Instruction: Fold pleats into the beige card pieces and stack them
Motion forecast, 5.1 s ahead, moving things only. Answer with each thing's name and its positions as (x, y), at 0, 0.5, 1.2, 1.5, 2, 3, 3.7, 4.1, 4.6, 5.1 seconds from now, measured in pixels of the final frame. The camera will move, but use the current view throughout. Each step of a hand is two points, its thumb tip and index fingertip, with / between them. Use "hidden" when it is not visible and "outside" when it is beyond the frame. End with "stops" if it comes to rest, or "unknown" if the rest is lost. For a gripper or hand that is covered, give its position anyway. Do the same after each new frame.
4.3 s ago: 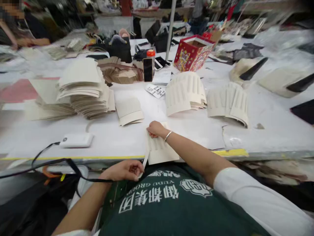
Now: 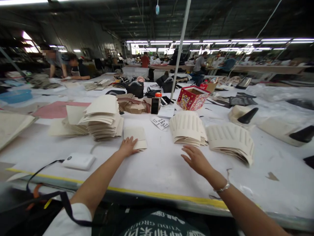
beige pleated card piece: (135, 138) (156, 170) (157, 174) stops
narrow white backing strip: hidden hidden hidden hidden hidden hidden hidden hidden (165, 169) (183, 177)
left hand: (139, 151)/(137, 139) (157, 190)/(157, 180) (168, 177)/(167, 160) (168, 178)/(168, 159) (166, 177)/(166, 165) (162, 156)/(166, 150) (161, 174)/(161, 161) (161, 175)/(162, 159) (160, 178)/(165, 160) (157, 164)/(160, 153)
right hand: (183, 155)/(182, 149) (169, 179)/(168, 166) (169, 157)/(167, 154) (168, 156)/(168, 156) (186, 174)/(182, 176) (167, 156)/(168, 158) (166, 156)/(164, 152) (164, 159)/(163, 159) (168, 186)/(166, 183) (184, 161)/(182, 160)

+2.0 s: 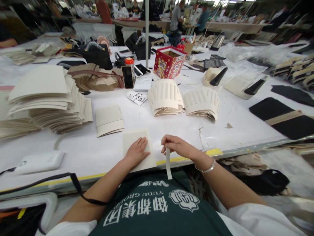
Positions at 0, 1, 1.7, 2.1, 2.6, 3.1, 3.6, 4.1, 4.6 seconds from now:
narrow white backing strip: hidden hidden hidden hidden (145, 145) (163, 147) (169, 130) stops
left hand: (148, 151)/(147, 141) (142, 133)/(145, 127) (142, 150)/(142, 138) (143, 151)/(142, 136) (142, 153)/(145, 137) (138, 142)/(139, 131) (137, 135)/(141, 129) (138, 133)/(142, 127) (137, 151)/(137, 139)
right hand: (164, 146)/(161, 147) (147, 132)/(148, 134) (145, 132)/(143, 129) (144, 136)/(143, 136) (150, 159)/(147, 157) (162, 133)/(160, 132) (143, 132)/(144, 134) (142, 134)/(143, 135) (142, 133)/(141, 129)

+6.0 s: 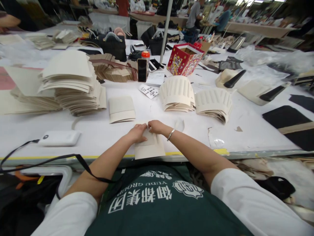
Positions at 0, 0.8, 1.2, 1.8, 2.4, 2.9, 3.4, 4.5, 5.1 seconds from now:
narrow white backing strip: hidden (152, 128) (167, 146) (182, 126) stops
left hand: (146, 140)/(148, 129) (147, 140)/(148, 127) (145, 139)/(146, 125) (142, 126)/(146, 120) (143, 126)/(146, 120) (144, 141)/(144, 126) (144, 143)/(143, 128) (144, 143)/(144, 126) (144, 144)/(149, 132)
right hand: (151, 131)/(149, 129) (154, 145)/(150, 142) (171, 141)/(169, 140) (147, 125)/(147, 127) (148, 126)/(147, 126) (145, 125)/(143, 123) (144, 128)/(143, 128) (145, 130)/(144, 131) (151, 161)/(148, 162)

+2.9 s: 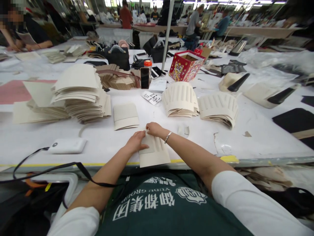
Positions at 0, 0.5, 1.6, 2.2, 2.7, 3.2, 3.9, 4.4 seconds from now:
left hand: (148, 147)/(148, 132) (149, 150)/(147, 134) (148, 149)/(148, 132) (148, 151)/(153, 138) (148, 151)/(153, 138) (148, 151)/(150, 132) stops
right hand: (149, 131)/(147, 129) (148, 134)/(147, 134) (149, 136)/(148, 137) (156, 169)/(153, 170) (178, 136)/(175, 132) (152, 150)/(152, 149) (153, 150)/(151, 151) (153, 165)/(150, 162)

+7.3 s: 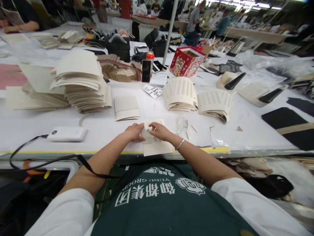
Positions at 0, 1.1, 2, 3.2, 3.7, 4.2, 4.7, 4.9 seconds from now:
narrow white backing strip: (151, 128) (184, 126) stops
narrow white backing strip: hidden hidden hidden (145, 139) (143, 132) (140, 126) (142, 136) (142, 141)
left hand: (144, 140)/(145, 126) (143, 135)/(145, 123) (141, 125)/(143, 120) (143, 151)/(145, 148) (143, 138)/(142, 131) (142, 134)/(141, 124) (142, 132)/(145, 130) (143, 136)/(141, 137)
right hand: (150, 132)/(148, 128) (185, 124)/(183, 120) (142, 125)/(144, 127) (143, 125)/(143, 128) (144, 125)/(144, 128) (146, 134)/(147, 137) stops

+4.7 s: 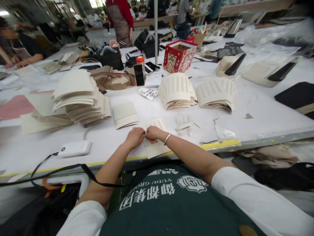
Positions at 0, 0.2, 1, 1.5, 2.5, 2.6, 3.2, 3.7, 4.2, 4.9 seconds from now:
beige pleated card piece: (156, 139) (157, 138) (155, 138) (159, 134) (157, 132) (157, 132) (157, 135) (168, 131) (181, 71) (178, 85)
narrow white backing strip: (142, 141) (143, 146) (148, 171) (155, 132) (209, 119) (225, 138) hidden hidden hidden hidden
left hand: (143, 137)/(145, 134) (143, 141)/(142, 142) (150, 171)/(150, 166) (153, 140)/(151, 134) (150, 140)/(147, 135) unknown
right hand: (147, 138)/(148, 142) (148, 139)/(149, 142) (149, 138)/(149, 140) (166, 131)/(164, 134) (212, 137)/(209, 132) (227, 154)/(223, 149) (211, 179)/(209, 180) (177, 139)/(170, 131) (193, 84)/(188, 77) (163, 123)/(162, 117)

